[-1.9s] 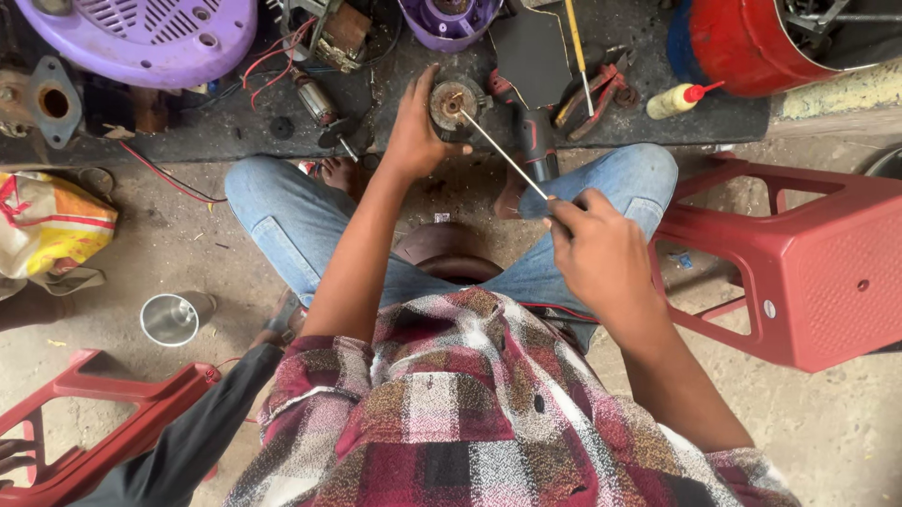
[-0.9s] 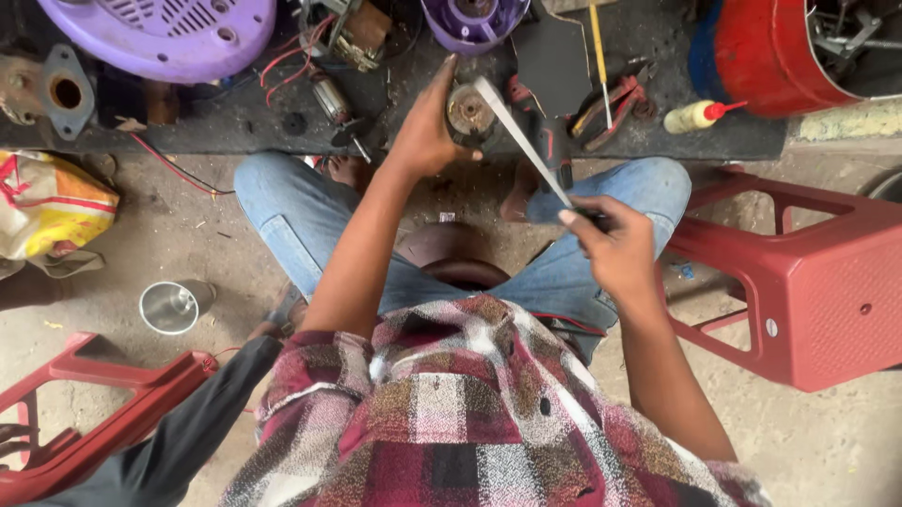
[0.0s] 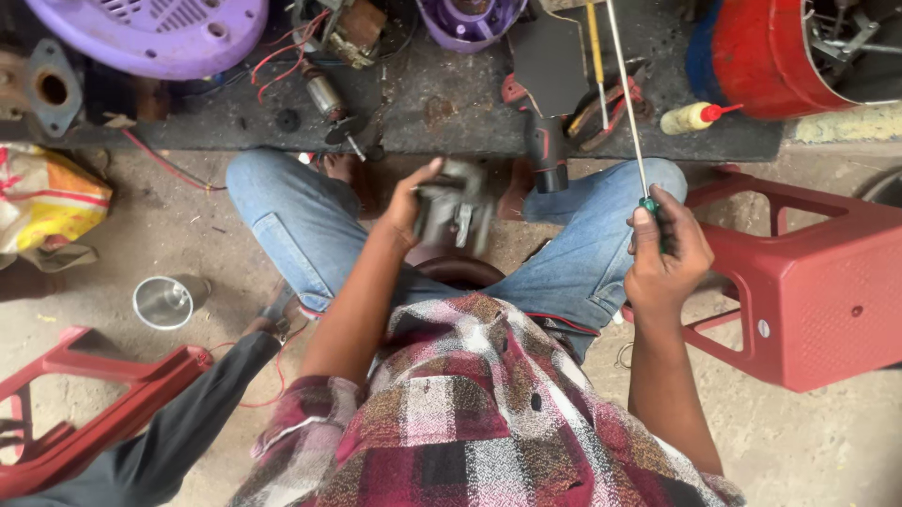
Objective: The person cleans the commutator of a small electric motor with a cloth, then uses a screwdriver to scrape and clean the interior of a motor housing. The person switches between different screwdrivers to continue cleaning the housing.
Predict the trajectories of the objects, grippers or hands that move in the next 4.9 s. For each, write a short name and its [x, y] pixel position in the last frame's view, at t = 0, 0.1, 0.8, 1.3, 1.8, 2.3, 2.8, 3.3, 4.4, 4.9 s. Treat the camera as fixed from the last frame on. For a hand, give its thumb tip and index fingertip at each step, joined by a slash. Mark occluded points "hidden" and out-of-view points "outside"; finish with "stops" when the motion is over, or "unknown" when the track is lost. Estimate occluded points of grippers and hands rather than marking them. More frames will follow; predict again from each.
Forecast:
round grey metal motor housing: [457, 206] [451, 185] [482, 168] [449, 130] [469, 109] [471, 107] [473, 108] [470, 110] [455, 107] [465, 116]
green-handled steel-shaft screwdriver: [634, 134] [618, 136] [615, 152] [546, 197] [538, 169] [526, 176] [552, 148] [544, 162] [530, 152] [648, 228]
left hand: [432, 151]/[462, 163] [421, 148]/[456, 165] [467, 152]/[456, 124] [466, 160]/[418, 90] [454, 130]/[437, 68] [450, 128]/[443, 67] [452, 129]/[444, 63] [446, 134]/[442, 66] [441, 134]/[430, 71] [455, 147]/[421, 79]
right hand: [640, 211]/[650, 190] [631, 214]/[641, 193] [627, 220]/[641, 201] [583, 238]/[593, 223] [564, 202]/[572, 189] [552, 224]/[562, 215] [566, 167]/[585, 156] [572, 192]/[592, 187] [576, 189]/[598, 177] [621, 212]/[637, 188]

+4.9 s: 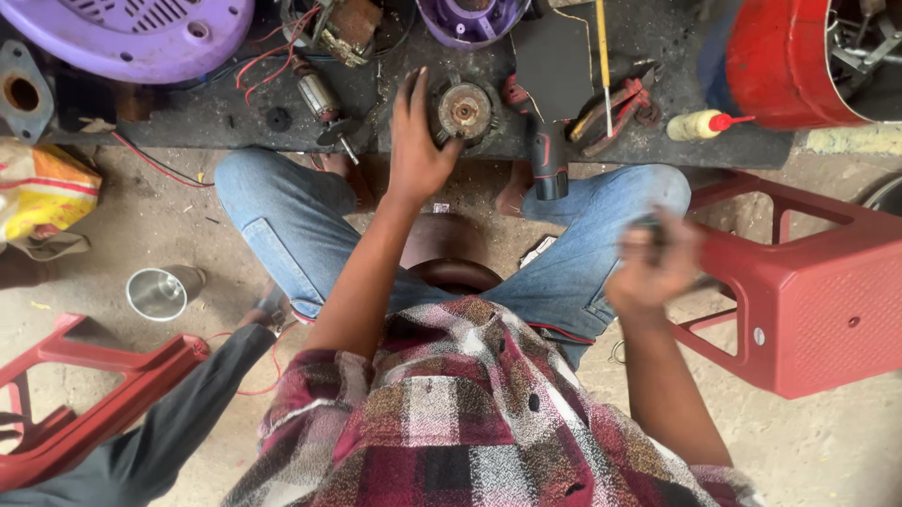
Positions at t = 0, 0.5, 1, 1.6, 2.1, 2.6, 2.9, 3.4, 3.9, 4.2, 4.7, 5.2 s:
green-handled steel-shaft screwdriver: [648, 237] [525, 172] [536, 172] [555, 165] [543, 162] [504, 194] [551, 163] [569, 106] [510, 176] [466, 192] [547, 215] [581, 143]
left hand: [454, 143]/[420, 72] [466, 156]/[414, 88] [469, 144]/[441, 82] [471, 144]/[441, 77] [470, 145]/[441, 82] [461, 141]/[439, 81] [468, 142]/[439, 78] [469, 142]/[440, 80] [464, 133]/[431, 79] [463, 136]/[433, 79] [462, 140]/[432, 79] [455, 140]/[435, 118]
right hand: [622, 219]/[640, 195] [565, 224]/[575, 202] [574, 227]/[582, 201] [597, 207]/[596, 185] [583, 199]/[589, 189] [521, 244]/[522, 215] [593, 201]/[597, 177] [624, 121]/[601, 101] [545, 217]/[537, 199] [467, 246]/[465, 216] [537, 229]/[548, 192] [575, 216]/[589, 192]

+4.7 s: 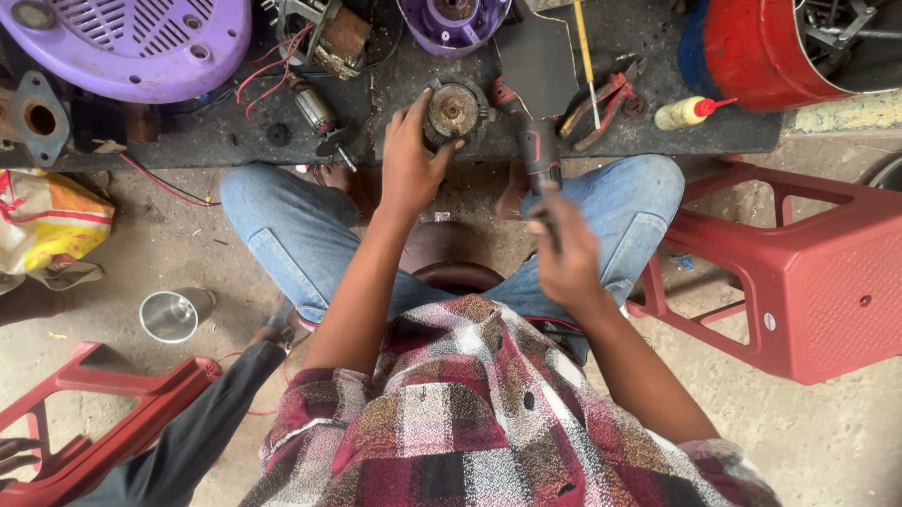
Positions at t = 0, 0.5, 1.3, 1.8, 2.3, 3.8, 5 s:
round grey metal motor housing: [454, 111] [451, 109] [437, 133] [444, 111] [449, 106] stops
green-handled steel-shaft screwdriver: [544, 211] [575, 139] [587, 139] [575, 145] [528, 178] [518, 175] [510, 149]
left hand: [457, 146]/[424, 90] [451, 146]/[429, 127] [396, 134]/[425, 134] [439, 144]/[426, 129] [455, 143]/[413, 68] [472, 155]/[425, 70] [472, 154]/[423, 71]
right hand: [535, 226]/[543, 189] [573, 212]/[584, 188] [578, 214]/[590, 192] [569, 217]/[580, 194] [553, 227]/[557, 209] [555, 215]/[557, 200] [538, 190]/[539, 186]

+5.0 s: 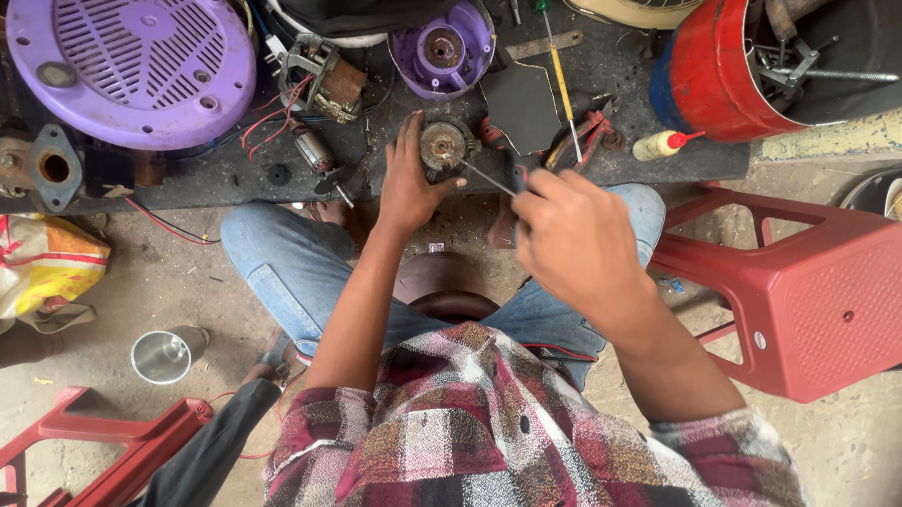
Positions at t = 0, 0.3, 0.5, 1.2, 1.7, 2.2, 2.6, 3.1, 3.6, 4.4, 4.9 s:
green-handled steel-shaft screwdriver: [499, 186] [490, 173] [479, 162] [484, 220] [623, 133] [583, 84] [598, 64] stops
long yellow-sleeved screwdriver with green handle: [558, 66] [558, 66] [558, 66] [558, 66] [558, 66] [558, 66] [557, 59] [622, 73] [662, 142] [526, 115] [479, 256]
left hand: [463, 187]/[414, 112] [463, 186]/[414, 112] [463, 185]/[413, 111] [442, 180]/[421, 108] [448, 170]/[413, 104] stops
right hand: [527, 220]/[528, 217] [519, 205]/[521, 203] [503, 205]/[512, 182] [509, 264]/[498, 238] [641, 171]/[650, 156] [584, 121]/[592, 98] [553, 100]/[567, 69] [580, 110]/[585, 115] [701, 108]/[632, 92] [530, 104]/[497, 115] [452, 287]/[489, 256]

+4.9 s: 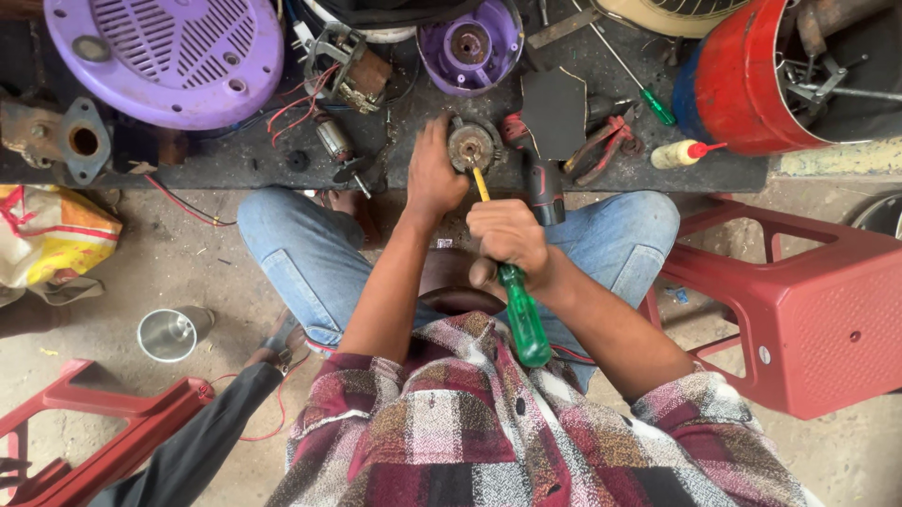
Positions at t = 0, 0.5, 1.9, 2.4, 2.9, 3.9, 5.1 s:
round grey metal motor housing: [472, 148] [470, 146] [481, 142] [485, 135] stops
long yellow-sleeved screwdriver with green handle: [503, 253] [536, 224] hidden hidden [633, 72] [500, 27] [514, 5]
red plastic stool: [784, 306] [784, 306] [784, 306] [784, 306] [784, 306] [790, 310] [817, 342]
left hand: [462, 164]/[447, 103] [462, 161]/[448, 101] [473, 158]/[461, 88] [473, 157]/[458, 92] [500, 156]/[499, 89] [487, 98]/[489, 89] [497, 92]/[492, 81]
right hand: [467, 283]/[503, 254] [562, 340]/[574, 310] unknown

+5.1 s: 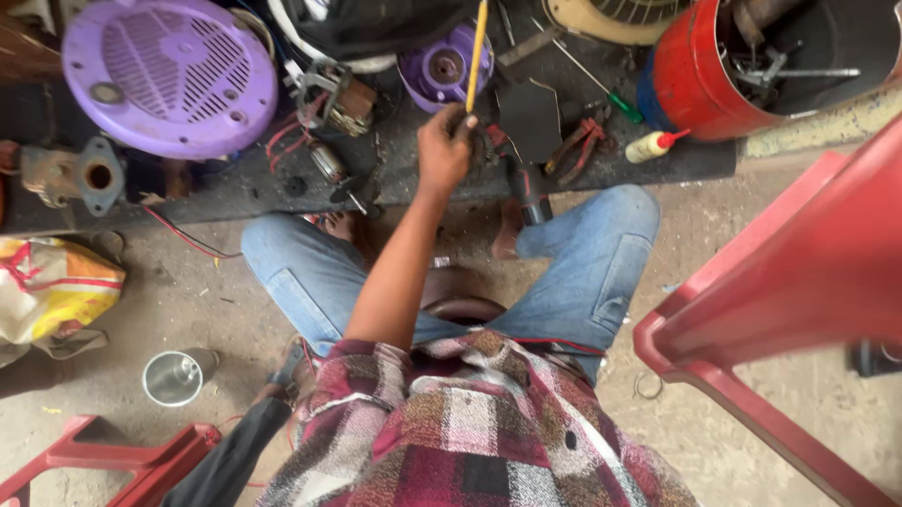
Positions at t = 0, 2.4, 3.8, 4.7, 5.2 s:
round grey metal motor housing: [471, 145] [472, 153] [439, 177] [446, 178] [448, 177]
long yellow-sleeved screwdriver with green handle: [481, 28] hidden [612, 164] [570, 173] [560, 205]
left hand: [476, 111]/[470, 101] [506, 182]/[435, 130] [431, 179]/[456, 184] [440, 182]/[443, 188] [421, 173]/[434, 141]

